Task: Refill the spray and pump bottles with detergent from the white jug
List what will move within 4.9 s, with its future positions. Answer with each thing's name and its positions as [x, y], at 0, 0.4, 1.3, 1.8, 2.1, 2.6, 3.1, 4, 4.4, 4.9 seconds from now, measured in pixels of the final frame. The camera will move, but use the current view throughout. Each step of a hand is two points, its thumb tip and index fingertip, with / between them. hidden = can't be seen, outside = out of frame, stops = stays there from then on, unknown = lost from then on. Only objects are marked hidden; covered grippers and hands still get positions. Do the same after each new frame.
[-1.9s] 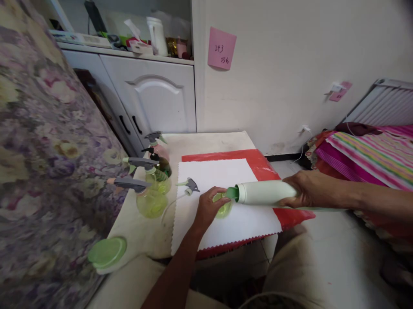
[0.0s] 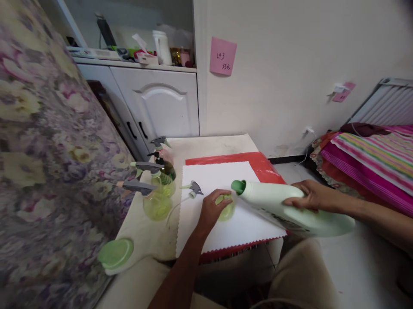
white detergent jug: [287, 206] [269, 175] [228, 160] stops
gray and green spray head: [195, 189] [195, 189] [195, 189] [195, 189] [195, 189] [193, 188] [180, 167] [222, 186] stops
left hand: [231, 200]/[231, 194] [228, 201]/[230, 194] [227, 203]/[228, 195] [227, 204]/[229, 195] [208, 192]/[213, 188] [192, 198]/[193, 192] [188, 179]/[181, 170] [230, 197]/[223, 187] [229, 201]/[224, 192] [229, 200]/[224, 191]
right hand: [286, 204]/[291, 205] [284, 158]/[294, 176] [251, 157]/[245, 161] [222, 224]/[227, 194] stops

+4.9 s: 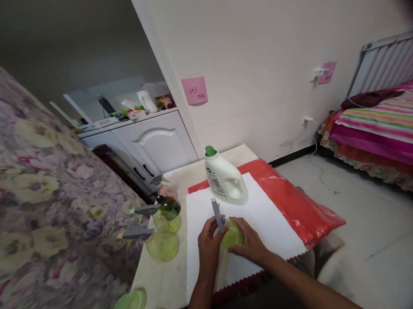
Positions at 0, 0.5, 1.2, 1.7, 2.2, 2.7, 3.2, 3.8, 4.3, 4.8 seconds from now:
small yellow spray bottle: [232, 235] [232, 234] [232, 235] [226, 236] [222, 247] [225, 264] [231, 270] [218, 250] [226, 257] [226, 256]
gray and green spray head: [218, 215] [217, 217] [219, 215] [202, 215] [193, 225] [195, 226] [197, 227] [185, 227] [198, 227] [200, 228]
left hand: [226, 227]/[221, 218] [227, 227]/[223, 221] [229, 226]/[225, 218] [211, 227]/[209, 214] [204, 237]/[202, 225] [201, 242]/[204, 228] [203, 250]/[209, 235] [196, 239]/[196, 226] [206, 242]/[207, 229] [210, 243]/[211, 231]
right hand: [229, 251]/[230, 219] [229, 252]/[230, 219] [230, 252]/[231, 219] [225, 256]/[223, 219] [223, 267]/[221, 230] [229, 253]/[223, 245] [226, 240]/[218, 263] [226, 246]/[221, 234] [232, 233]/[214, 260] [231, 237]/[217, 250]

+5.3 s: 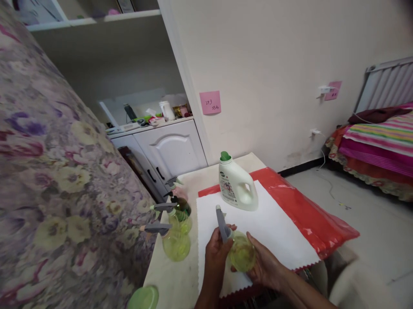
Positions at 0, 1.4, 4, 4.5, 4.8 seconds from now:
small yellow spray bottle: [241, 252] [240, 238] hidden [262, 169] [262, 169]
gray and green spray head: [221, 223] [233, 218] hidden [260, 154] [260, 154]
right hand: [245, 233]/[234, 251] [240, 247]/[239, 222] unknown

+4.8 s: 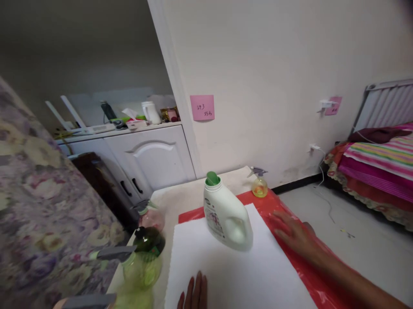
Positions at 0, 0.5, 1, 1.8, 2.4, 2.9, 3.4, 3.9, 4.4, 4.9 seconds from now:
textured yellow spray bottle: [132, 300] [132, 300] [132, 300] outside outside outside outside outside outside outside
gray and peach spray head: outside outside outside [125, 307] [199, 305] outside outside outside outside outside
right hand: [277, 230]/[273, 216] outside/[251, 301] outside/[246, 305] outside/[247, 300] outside unknown

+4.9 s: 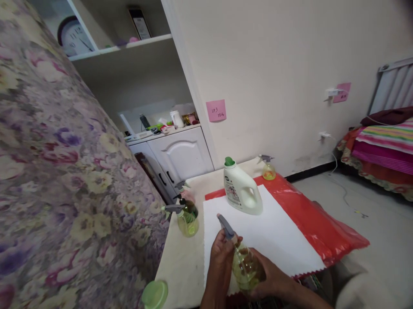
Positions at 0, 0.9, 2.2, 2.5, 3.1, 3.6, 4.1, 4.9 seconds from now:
textured yellow spray bottle: [247, 270] [249, 263] [246, 239] [248, 239] [247, 240] [246, 241] [246, 241] [244, 238]
gray and peach spray head: [226, 227] [200, 222] [202, 234] [205, 232] [204, 236] [207, 236] stops
left hand: [232, 239]/[232, 232] [204, 228]/[206, 218] [213, 233]/[208, 231] [214, 233]/[210, 231] [210, 239]/[207, 240] [213, 240]/[209, 239] [213, 237]/[208, 232] [242, 238]/[235, 222]
right hand: [255, 303]/[240, 256] [254, 296]/[247, 246] [248, 254]/[250, 224] [248, 254]/[250, 225] [248, 254]/[250, 226] [249, 255]/[250, 226] [250, 258]/[250, 226] [264, 230]/[264, 214]

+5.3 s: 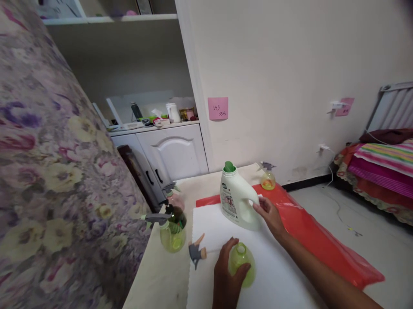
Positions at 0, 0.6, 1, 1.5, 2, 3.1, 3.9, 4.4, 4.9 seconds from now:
white detergent jug: [238, 198] [238, 201] [265, 218] [322, 283] [328, 287] [323, 271] [319, 268] stops
textured yellow spray bottle: [242, 264] [242, 268] [241, 279] [241, 289] stops
left hand: [243, 264]/[237, 241] [245, 262]/[245, 247] [245, 267]/[246, 253] [245, 269]/[246, 257] [244, 269]/[243, 256] [249, 273]/[248, 263] stops
right hand: [254, 204]/[255, 199] [248, 199]/[254, 210] [278, 212]/[293, 228] [323, 266]/[333, 275] [320, 283]/[325, 276] [329, 276]/[331, 265] [328, 279]/[339, 267] stops

